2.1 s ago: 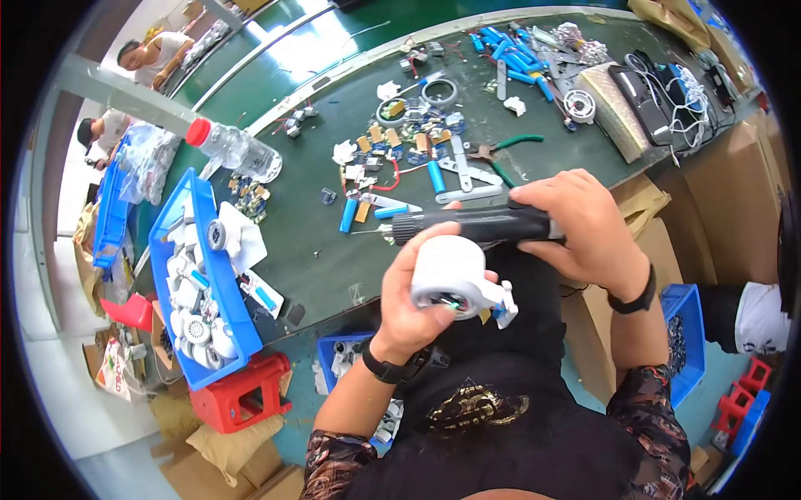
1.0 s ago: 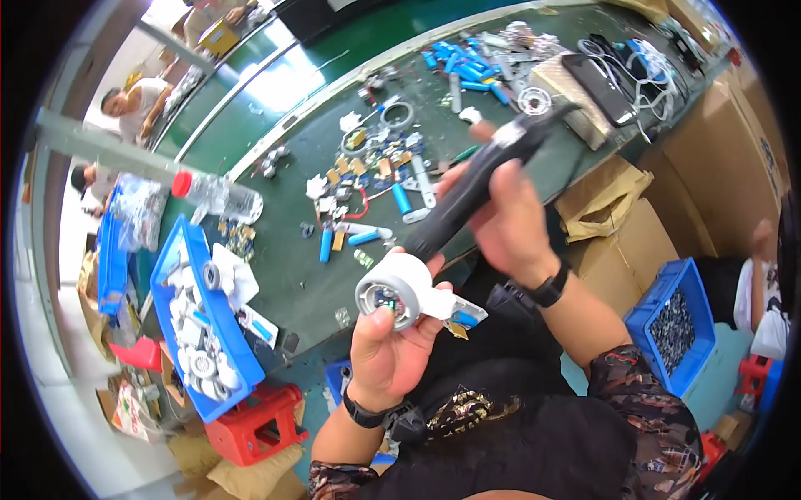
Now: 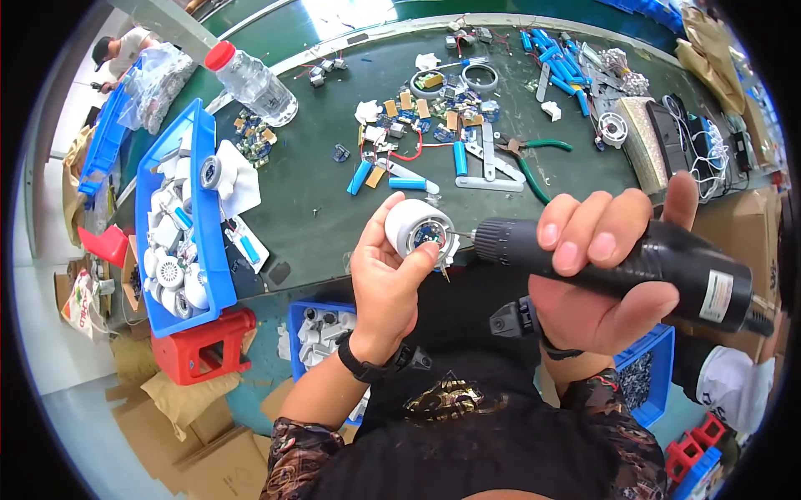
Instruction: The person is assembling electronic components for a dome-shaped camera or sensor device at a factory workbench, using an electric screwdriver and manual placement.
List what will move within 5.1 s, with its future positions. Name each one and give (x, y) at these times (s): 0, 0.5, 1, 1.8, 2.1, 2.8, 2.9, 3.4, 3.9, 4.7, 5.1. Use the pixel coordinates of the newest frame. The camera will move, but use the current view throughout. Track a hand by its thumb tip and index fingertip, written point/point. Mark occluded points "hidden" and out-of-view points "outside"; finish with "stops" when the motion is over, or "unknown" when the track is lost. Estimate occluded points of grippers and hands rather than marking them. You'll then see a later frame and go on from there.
white handheld mini fan assembly: (421, 232) (423, 230) (418, 229) (414, 221) (418, 220) (405, 221) (402, 221) (398, 219) (349, 238) (334, 260) (337, 257)
black electric screwdriver: (613, 259) (586, 267) (575, 286) (579, 290) (573, 232) (531, 238) (533, 239) (594, 235) (616, 165) (592, 156) (592, 156)
left hand: (433, 246)/(404, 196) (437, 243)/(405, 194) (435, 240)/(399, 191) (429, 236)/(394, 187) (428, 246)/(402, 186) (411, 242)/(385, 184) (407, 238)/(379, 182) (412, 236)/(379, 185) (307, 262)/(352, 198) (288, 244)/(325, 213) (299, 241)/(318, 202)
right hand: (670, 339)/(688, 164) (613, 333)/(659, 190) (585, 355)/(634, 247) (633, 389)/(704, 276) (536, 256)/(553, 183) (487, 257)/(499, 205) (487, 257)/(500, 205) (651, 227)/(603, 166) (653, 194)/(630, 181) (656, 206)/(636, 207) (624, 218)/(609, 230)

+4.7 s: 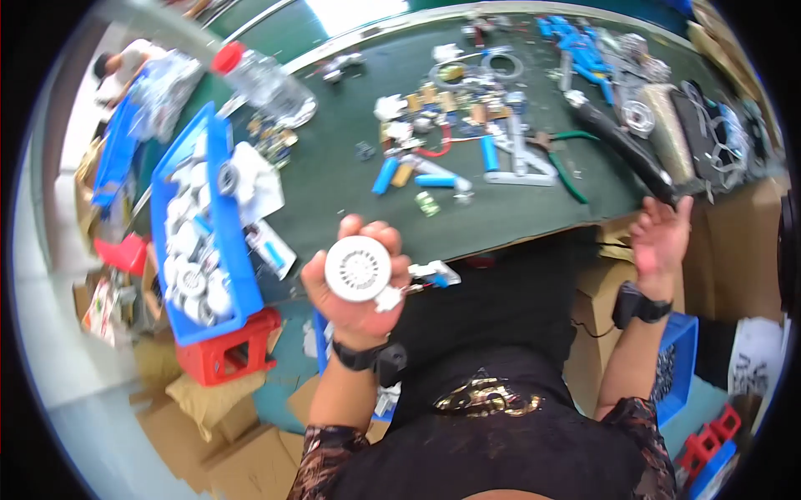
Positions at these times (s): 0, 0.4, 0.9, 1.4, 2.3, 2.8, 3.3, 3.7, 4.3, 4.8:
white handheld mini fan assembly: (358, 269) (361, 265) (406, 264) (476, 243) (436, 253) (400, 245) (406, 279) (412, 312) (380, 295) (325, 298)
black electric screwdriver: (622, 146) (622, 146) (622, 146) (622, 146) (622, 146) (622, 146) (622, 146) (622, 146) (622, 146) (609, 158)
left hand: (309, 255)/(346, 221) (320, 251)/(337, 210) (373, 279)/(381, 235) (477, 319)/(428, 225) (481, 307)/(482, 280) (447, 303)/(449, 286) (431, 333)/(423, 278) (373, 330)/(411, 259) (318, 281)/(401, 266) (277, 289)/(339, 241)
right hand: (677, 195)/(657, 196) (647, 208)/(632, 222) (434, 327)/(456, 251) (517, 244)/(464, 231) (425, 289)/(427, 219) (387, 272)/(349, 227) (402, 305)/(395, 237) (413, 332)/(424, 274) (566, 201)/(580, 169) (622, 184)/(632, 156)

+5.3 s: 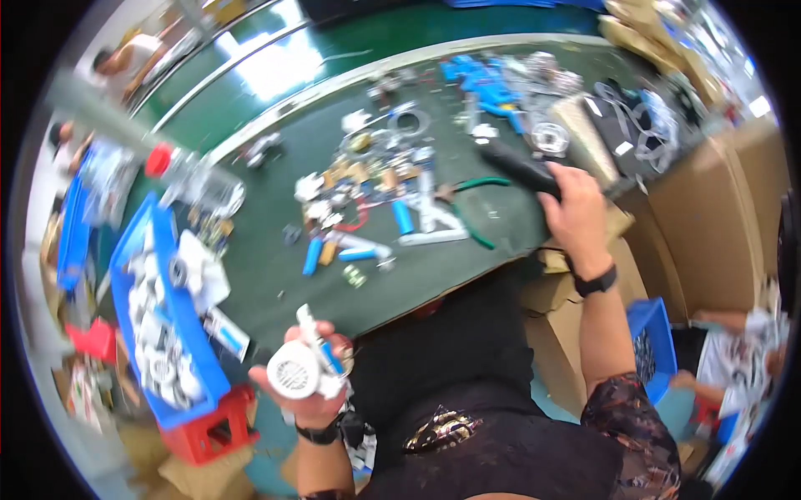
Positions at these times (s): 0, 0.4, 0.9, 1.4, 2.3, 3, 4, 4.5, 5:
white handheld mini fan assembly: (297, 370) (378, 376) (362, 380) (354, 375) (301, 357) (343, 335) (347, 341) (344, 332) (345, 332)
small screwdriver with clear and blue handle: (401, 109) (401, 109) (401, 109) (401, 109) (416, 99) (405, 344) (395, 351) (394, 353) (388, 358)
blue cylindrical battery: (357, 254) (357, 254) (357, 254) (341, 263) stops
left hand: (249, 367)/(304, 328) (326, 374)/(394, 349) (313, 381)/(379, 356) (301, 375)/(366, 351) (240, 357)/(301, 323) (282, 323)/(347, 302) (294, 331)/(347, 305) (287, 319)/(344, 299) (287, 320)/(345, 299)
right hand: (552, 196)/(559, 165) (536, 200)/(539, 173) (388, 295)/(377, 238) (368, 297)/(354, 251) (432, 95)/(432, 84) (424, 350)/(418, 320) (385, 351)/(388, 337) (407, 355)/(411, 331) (383, 356)/(387, 338)

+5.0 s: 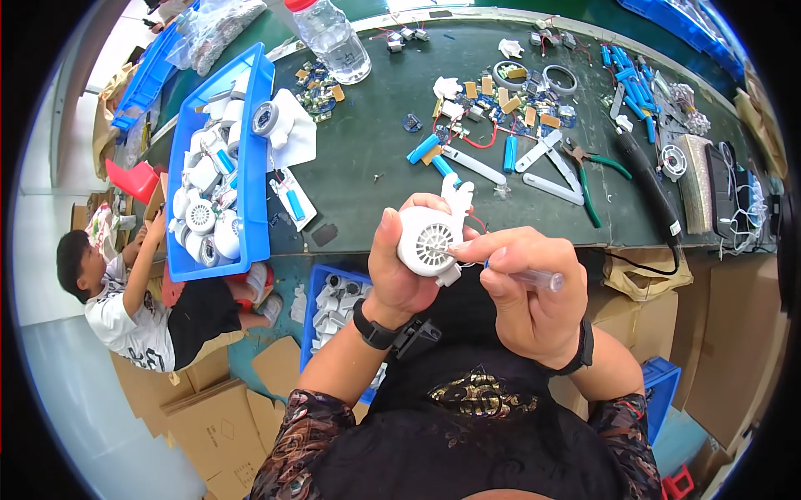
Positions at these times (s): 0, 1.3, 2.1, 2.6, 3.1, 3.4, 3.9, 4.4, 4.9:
white handheld mini fan assembly: (429, 241) (476, 235) (516, 219) (493, 224) (487, 224) (477, 232) (436, 214) (459, 188) (461, 197)
small screwdriver with clear and blue handle: (507, 271) (518, 229) (550, 191) (529, 195) (521, 198) (522, 219) hidden hidden hidden
left hand: (374, 205)/(441, 208) (426, 219)/(468, 198) (507, 288)/(478, 196) (502, 270)/(467, 189) (489, 253)/(464, 192) (467, 251)/(470, 211) (421, 230)/(439, 192) (448, 207)/(458, 178) (446, 217)/(457, 182)
right hand: (485, 272)/(502, 254) (474, 267)/(497, 195) (562, 190)/(504, 191) (536, 198)/(496, 199) (507, 225)/(490, 191) (489, 245)/(487, 200) (546, 184)/(559, 158) (583, 101)/(595, 97) (624, 105)/(620, 116)

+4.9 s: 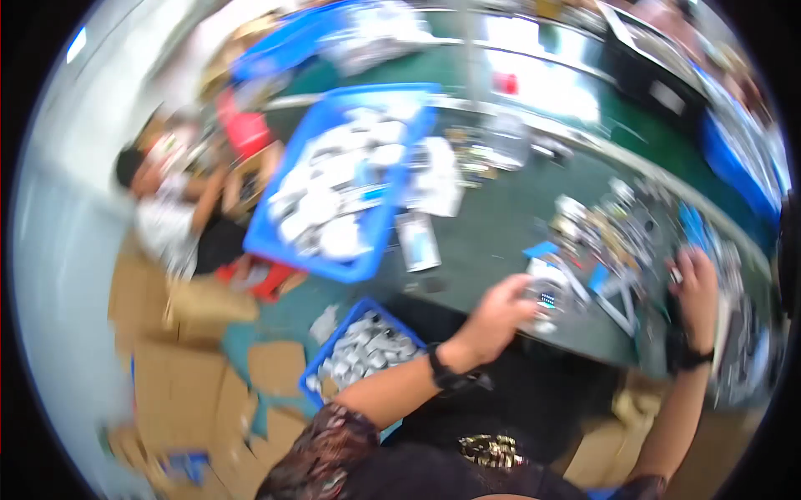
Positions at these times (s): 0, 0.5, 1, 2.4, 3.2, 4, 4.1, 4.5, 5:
white handheld mini fan assembly: (546, 295) (505, 265) (499, 276) (553, 309) (556, 315) (549, 308) (549, 308) (547, 299) (542, 297)
small screwdriver with clear and blue handle: hidden (629, 415) (623, 383) (591, 326) (592, 330) (661, 315) (672, 320) (635, 352) (661, 312)
small dark blue circuit board: hidden (624, 394) (604, 368) hidden hidden hidden hidden hidden hidden
left hand: (531, 308)/(545, 283) (494, 264)/(518, 258) (484, 280)/(501, 256) (547, 319)/(556, 297) (553, 331)/(553, 296) (549, 324)/(551, 290) (549, 323)/(551, 287) (555, 314)/(542, 278) (544, 309)/(543, 274)
right hand: (678, 252)/(672, 259) (621, 398)/(622, 397) (609, 374)/(612, 366) (558, 337)/(578, 293) (562, 343)/(577, 300) (656, 316)/(658, 303) (664, 319)/(667, 309) (622, 359)/(641, 355) (654, 318)/(665, 311)

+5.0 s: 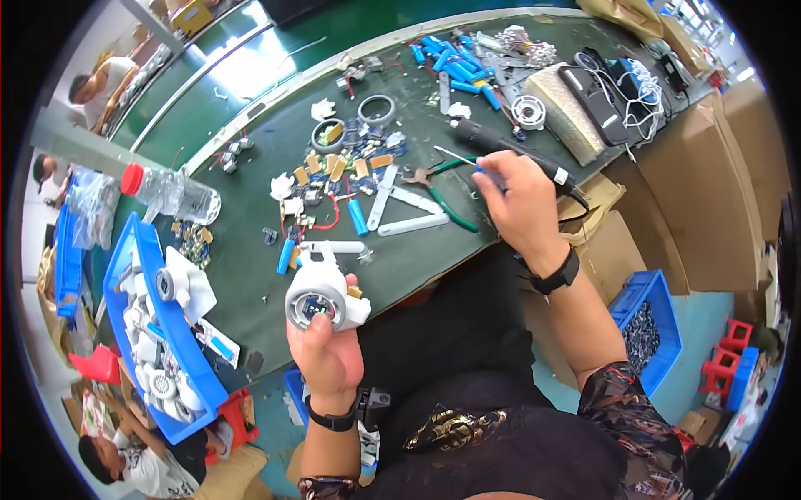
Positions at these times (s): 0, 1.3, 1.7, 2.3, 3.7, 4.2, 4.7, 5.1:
white handheld mini fan assembly: (319, 297) (360, 301) (361, 306) (339, 317) (372, 285) (368, 284) (365, 281) (369, 311)
black electric screwdriver: (513, 154) (402, 250) (428, 238) (501, 189) (562, 236) (563, 246) (560, 248) (555, 201)
left hand: (320, 316)/(312, 269) (338, 348)/(358, 234) (324, 348)/(362, 248) (344, 343)/(330, 272) (399, 290)/(348, 256) (398, 286)/(343, 257) (389, 285)/(339, 256) (361, 336)/(371, 245)
right hand: (480, 181)/(487, 163) (474, 301)/(477, 293) (461, 266)/(440, 195) (586, 172)/(521, 132) (569, 262)/(562, 148) (552, 289)/(565, 188) (566, 311)/(577, 188) (566, 199)/(559, 136)

